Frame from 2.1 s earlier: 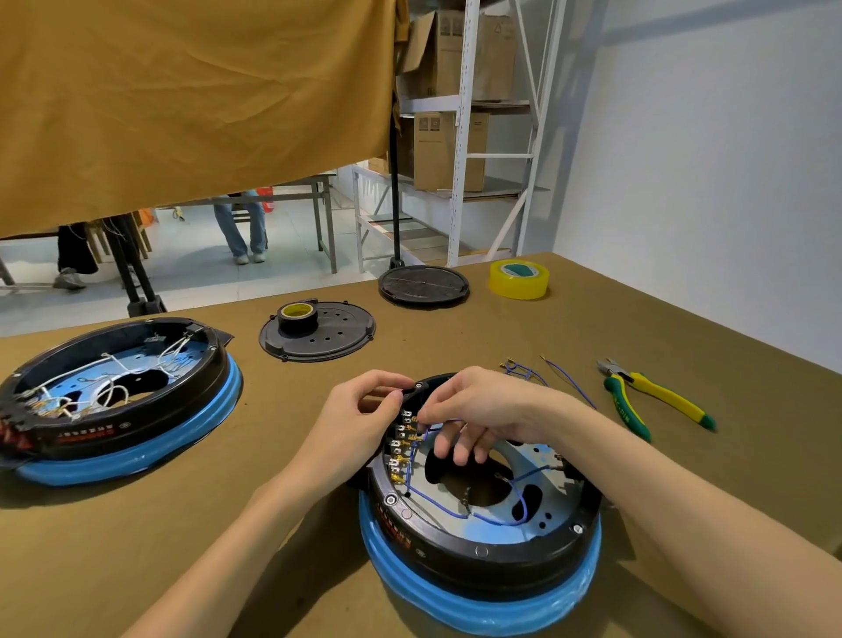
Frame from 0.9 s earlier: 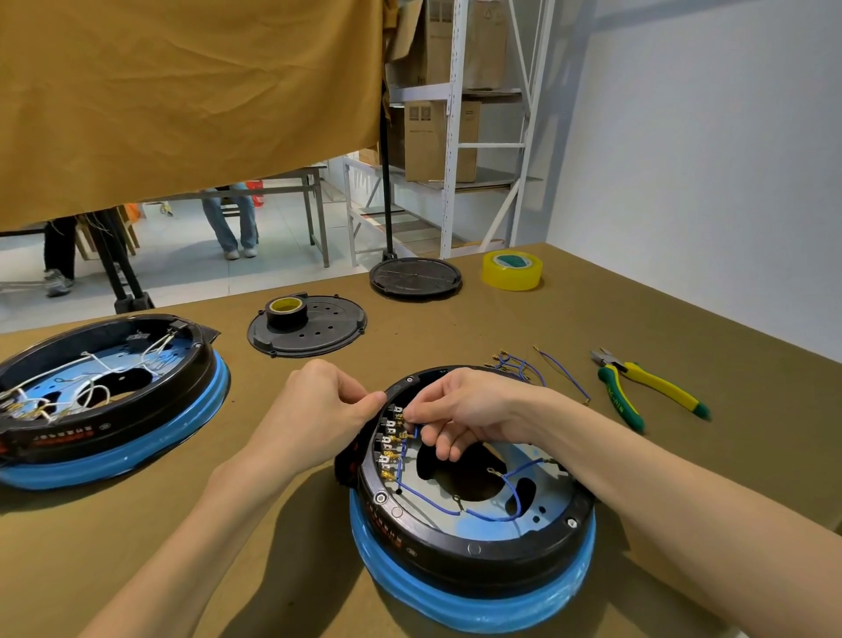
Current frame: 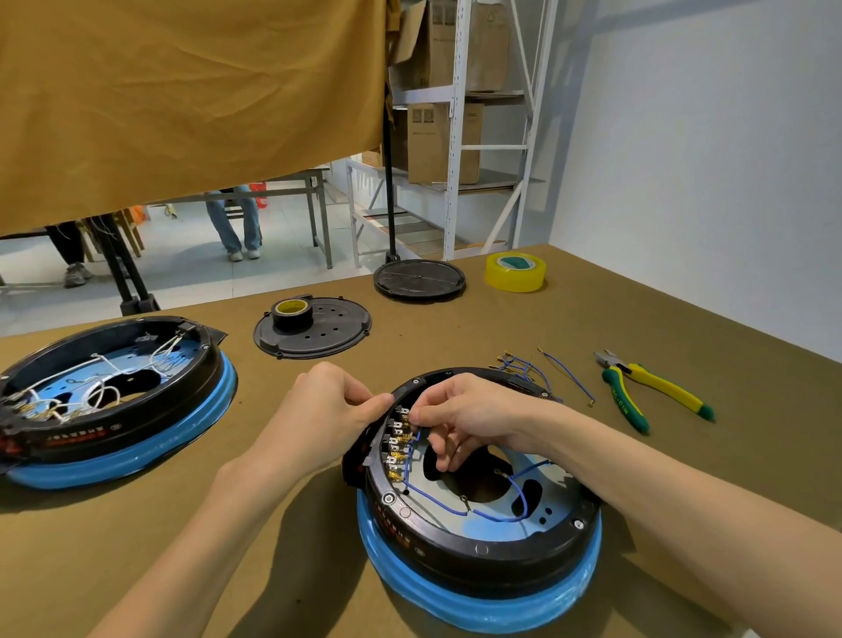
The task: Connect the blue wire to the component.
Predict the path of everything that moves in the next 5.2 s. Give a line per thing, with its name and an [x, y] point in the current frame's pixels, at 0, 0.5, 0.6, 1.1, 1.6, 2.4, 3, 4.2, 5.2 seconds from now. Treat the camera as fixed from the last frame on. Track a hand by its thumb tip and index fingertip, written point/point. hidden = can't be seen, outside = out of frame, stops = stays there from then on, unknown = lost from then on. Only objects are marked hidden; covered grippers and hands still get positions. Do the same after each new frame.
short blue wire with terminals: [424, 430] [437, 419] [437, 424] [438, 422] [437, 423] [429, 422] [432, 425] hidden hidden
left hand: [393, 389]/[369, 437] [387, 386]/[364, 432] [386, 387]/[368, 435] [391, 397]/[394, 410] [389, 401]/[385, 412] [388, 403]/[381, 414] [391, 406]/[379, 418] [384, 404]/[390, 416] [390, 408]/[384, 412]
right hand: [412, 413]/[410, 424] [409, 430]/[415, 416] [405, 448]/[410, 437] [405, 434]/[411, 430] [406, 433]/[410, 430] [394, 427]/[398, 429] [393, 430]/[398, 434] [402, 408]/[406, 415] [409, 480]/[413, 484]

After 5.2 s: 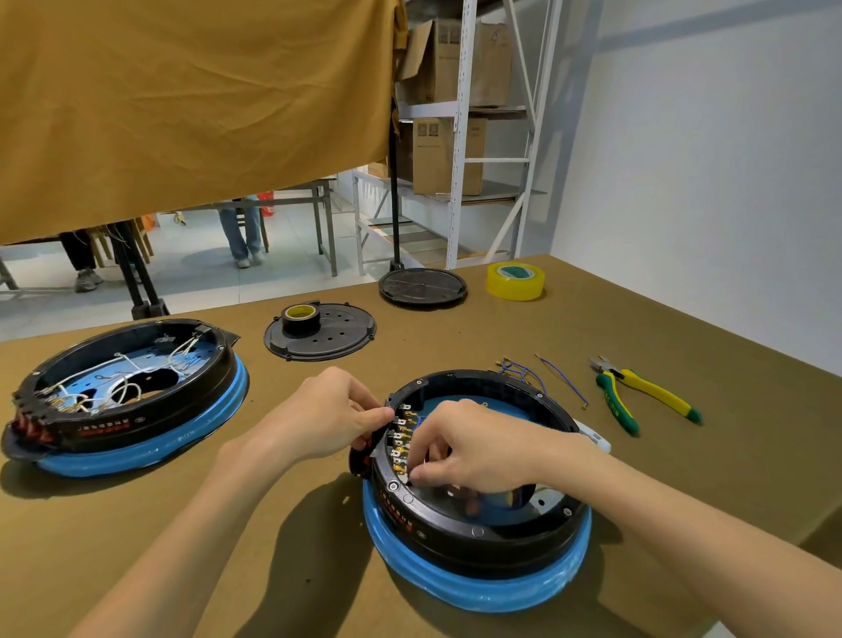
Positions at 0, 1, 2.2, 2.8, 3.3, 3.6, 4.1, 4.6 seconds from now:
long bent blue wire: [476, 500] [492, 498] [465, 429] [466, 429] [465, 440] [487, 474] [491, 474] [479, 450]
left hand: [393, 406]/[388, 410] [474, 478]/[473, 486] [453, 399]/[454, 410] [457, 402]/[459, 416] [460, 416]/[461, 424] [472, 425]/[467, 433] [478, 455]/[475, 450] [388, 372]/[403, 363]
right hand: [410, 471]/[414, 475] [498, 490]/[473, 436] [469, 451]/[497, 428] [452, 451]/[468, 456] [455, 453]/[461, 448] [486, 431]/[486, 425] [490, 433]/[482, 428] [426, 397]/[424, 394]

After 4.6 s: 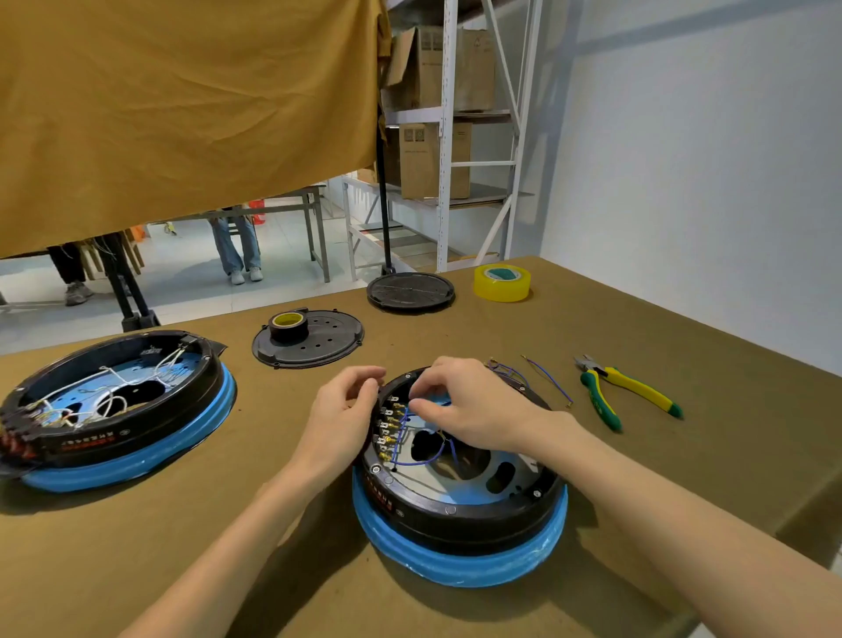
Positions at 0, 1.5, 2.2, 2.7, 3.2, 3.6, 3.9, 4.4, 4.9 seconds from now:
short blue wire with terminals: [550, 378] [550, 378] [550, 378] hidden hidden hidden hidden [503, 345] [468, 333]
bunch of blue wires: [508, 370] [508, 370] [508, 370] [492, 363] [499, 361] [518, 356] [517, 366] stops
left hand: [372, 377]/[388, 367] [376, 383]/[388, 405] [383, 393]/[395, 390] [382, 398]/[396, 394] [381, 398]/[395, 395] [381, 399]/[395, 395] [381, 398]/[395, 396] [382, 398]/[396, 395] [405, 417]/[402, 394]
right hand: [410, 401]/[408, 398] [401, 422]/[394, 417] [404, 402]/[405, 401] [496, 363]/[504, 369] [509, 364]/[503, 352] [516, 348]/[517, 338] [524, 342]/[522, 333] [504, 346]/[503, 352] [471, 340]/[462, 349]

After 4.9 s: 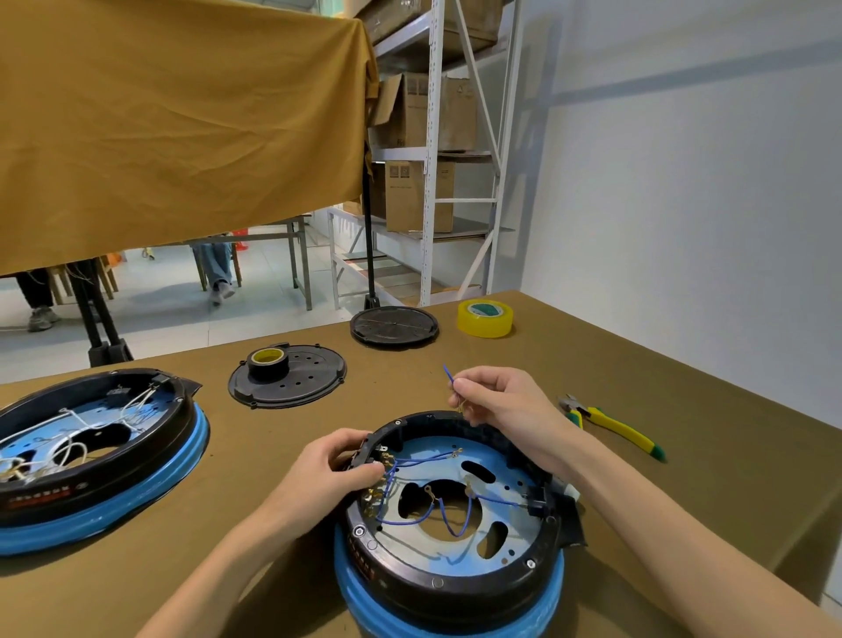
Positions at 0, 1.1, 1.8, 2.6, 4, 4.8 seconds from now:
round black and blue housing with blue wiring: [450, 530] [429, 562] [433, 565] [444, 545] stops
short blue wire with terminals: [454, 383] [422, 439] [392, 467] [386, 505] [375, 508] [360, 514]
left hand: [388, 465]/[385, 440] [385, 421]/[394, 411] [364, 457]/[385, 437] [356, 444]/[379, 427] [348, 437]/[366, 420] [331, 442]/[365, 431]
right hand: [455, 384]/[446, 392] [431, 379]/[408, 423] [400, 446]/[391, 440] [384, 485]/[386, 479] [375, 486]/[396, 463] [367, 484]/[365, 482]

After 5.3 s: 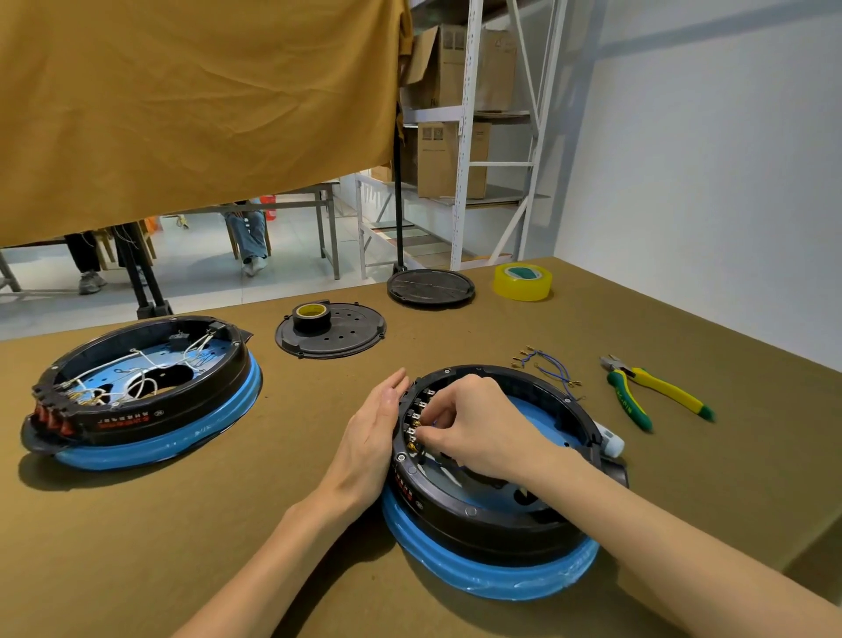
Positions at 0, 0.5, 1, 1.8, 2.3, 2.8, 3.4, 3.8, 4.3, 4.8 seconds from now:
round black and blue housing with blue wiring: [493, 483] [493, 483] [493, 482] [476, 476] [452, 456] stops
short blue wire with terminals: hidden hidden hidden hidden [534, 378] [508, 341] [437, 358] [439, 381] [409, 409] [398, 412]
left hand: [395, 386]/[405, 365] [398, 395]/[404, 367] [399, 396]/[403, 368] [397, 402]/[410, 379] [377, 392]/[389, 369] [381, 389]/[389, 369] [424, 348]/[426, 342] [398, 341]/[415, 354] [362, 378]/[383, 370] [366, 379]/[386, 369]
right hand: [416, 426]/[416, 426] [418, 417]/[416, 418] [416, 419]/[414, 420] [550, 353]/[546, 353] [539, 369]/[537, 369] [503, 327]/[498, 337] [448, 362]/[443, 363] [432, 379]/[424, 375] [422, 397]/[413, 398] [395, 396]/[393, 405]

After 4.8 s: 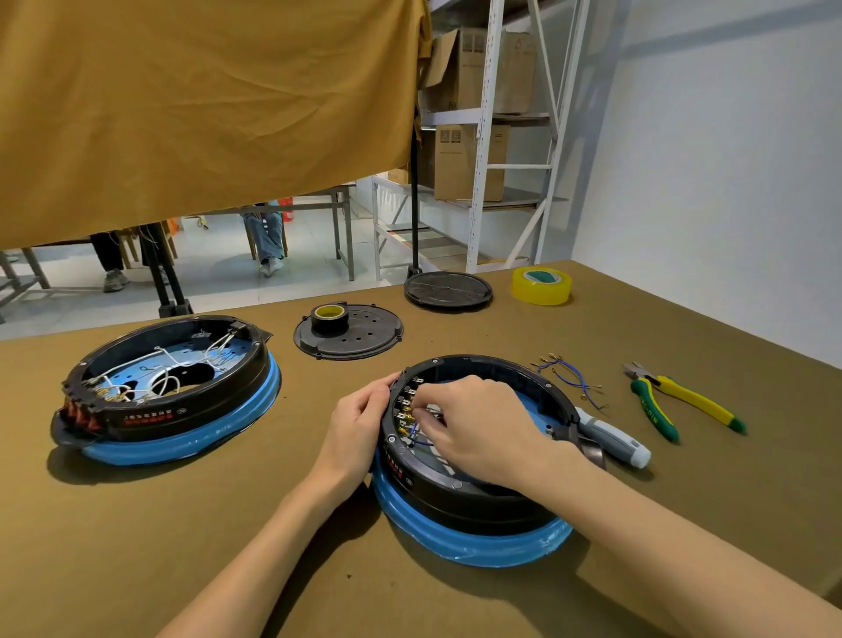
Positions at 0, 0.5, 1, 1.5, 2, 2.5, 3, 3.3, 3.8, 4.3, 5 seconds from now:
round black and blue housing with blue wiring: [476, 460] [480, 460] [497, 458] [497, 458] [500, 460] [500, 460] [500, 459] [501, 459] stops
short blue wire with terminals: [418, 416] [439, 436] [459, 435] [463, 436] [466, 433] [464, 440] [463, 442] [465, 440] [463, 428] [448, 412] [472, 372]
left hand: [386, 382]/[406, 371] [386, 380]/[402, 368] [392, 387]/[406, 370] [395, 386]/[405, 371] [397, 393]/[399, 366] [398, 394]/[400, 366] [398, 393]/[400, 367] [398, 392]/[399, 366] [398, 392]/[402, 366] [403, 392]/[412, 371] [455, 372]/[466, 363]
right hand: [416, 399]/[413, 408] [421, 419]/[429, 427] [421, 434]/[440, 430] [426, 433]/[441, 432] [427, 431]/[438, 430] [426, 432]/[435, 433] [426, 433]/[436, 429] [427, 428]/[437, 432] [429, 426]/[431, 435] [438, 388]/[431, 402] [476, 363]/[459, 373]

